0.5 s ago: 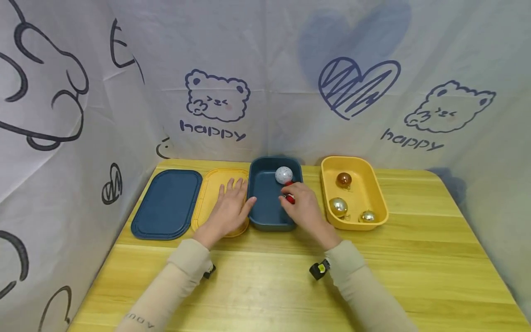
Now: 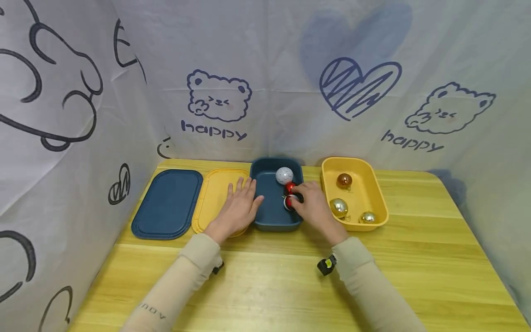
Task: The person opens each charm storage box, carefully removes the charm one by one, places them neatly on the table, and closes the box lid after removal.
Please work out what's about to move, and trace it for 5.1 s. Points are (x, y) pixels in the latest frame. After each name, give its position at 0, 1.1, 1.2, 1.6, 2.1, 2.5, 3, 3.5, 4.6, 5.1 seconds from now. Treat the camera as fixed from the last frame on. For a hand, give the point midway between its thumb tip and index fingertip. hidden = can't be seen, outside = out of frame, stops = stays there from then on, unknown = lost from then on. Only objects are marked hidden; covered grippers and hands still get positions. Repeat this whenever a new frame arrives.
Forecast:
red and white ornament ball: (290, 202) (288, 202) (288, 203) (287, 203) (285, 200) (285, 200) (286, 208) (282, 228) (274, 256) (274, 255)
right hand: (289, 193) (283, 199) (283, 200) (282, 202) (280, 200) (281, 199) (282, 207) (278, 227) (270, 253) (272, 251)

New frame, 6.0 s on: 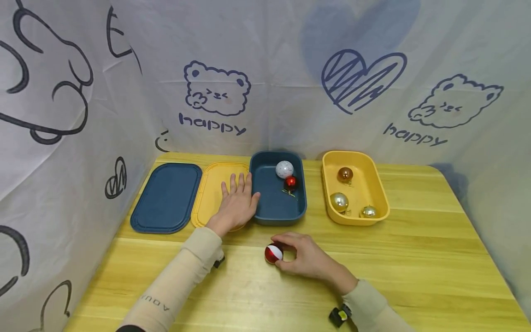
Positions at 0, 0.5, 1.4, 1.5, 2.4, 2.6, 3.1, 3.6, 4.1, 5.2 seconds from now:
right hand: (271, 247) (272, 249) (280, 228) (283, 221) (287, 178) (287, 178) (283, 179) (282, 179) (282, 179) (276, 183)

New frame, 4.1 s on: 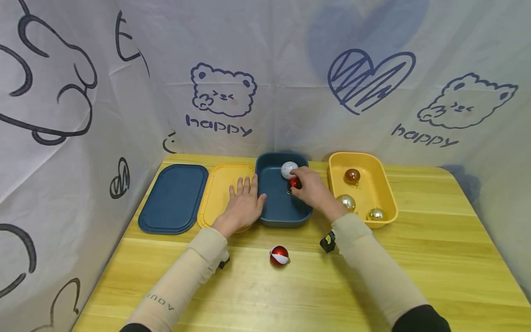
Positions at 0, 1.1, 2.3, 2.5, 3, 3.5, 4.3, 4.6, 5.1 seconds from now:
shiny red ornament ball: (295, 184) (286, 186) (286, 183) (291, 184) (299, 194) (307, 211) (311, 247) stops
right hand: (287, 180) (281, 184) (284, 183) (288, 183) (296, 195) (305, 211) (309, 243) stops

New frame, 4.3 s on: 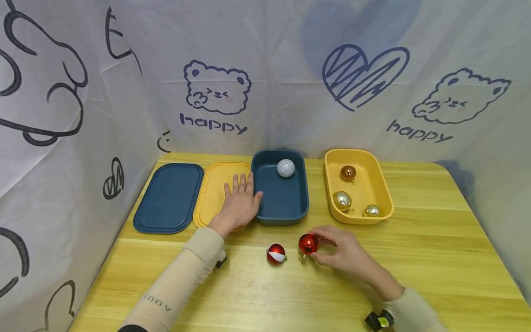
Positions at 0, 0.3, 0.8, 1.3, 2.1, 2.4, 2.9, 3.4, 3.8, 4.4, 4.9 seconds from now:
right hand: (306, 241) (307, 243) (306, 243) (307, 242) (307, 242) (309, 232) (306, 190) (293, 168) (287, 163) (282, 162) (281, 165)

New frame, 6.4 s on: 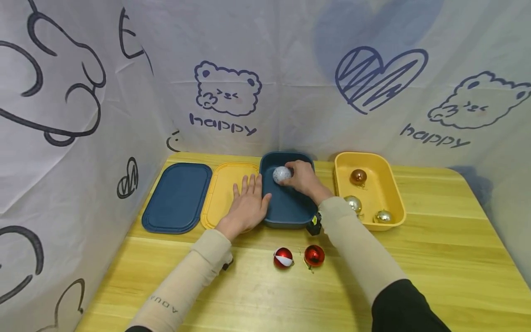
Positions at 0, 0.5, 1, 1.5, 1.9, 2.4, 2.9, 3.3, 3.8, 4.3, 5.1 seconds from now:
white glitter ornament ball: (282, 175) (284, 172) (292, 173) (309, 180) (325, 192) (343, 217) (349, 236) (350, 246) (350, 249) stops
right hand: (280, 174) (282, 173) (291, 173) (306, 180) (323, 192) (339, 216) (345, 235) (346, 244) (345, 247) stops

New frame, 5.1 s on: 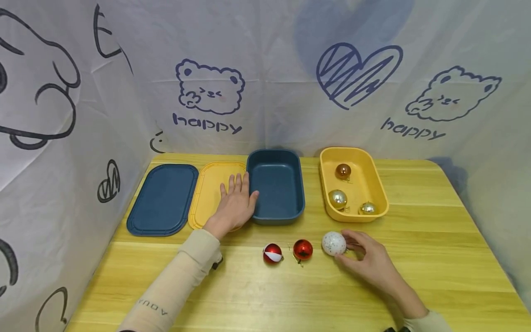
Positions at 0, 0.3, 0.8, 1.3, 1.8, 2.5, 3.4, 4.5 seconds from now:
right hand: (332, 241) (333, 240) (339, 234) (348, 219) (351, 201) (340, 192) (336, 193) (334, 196)

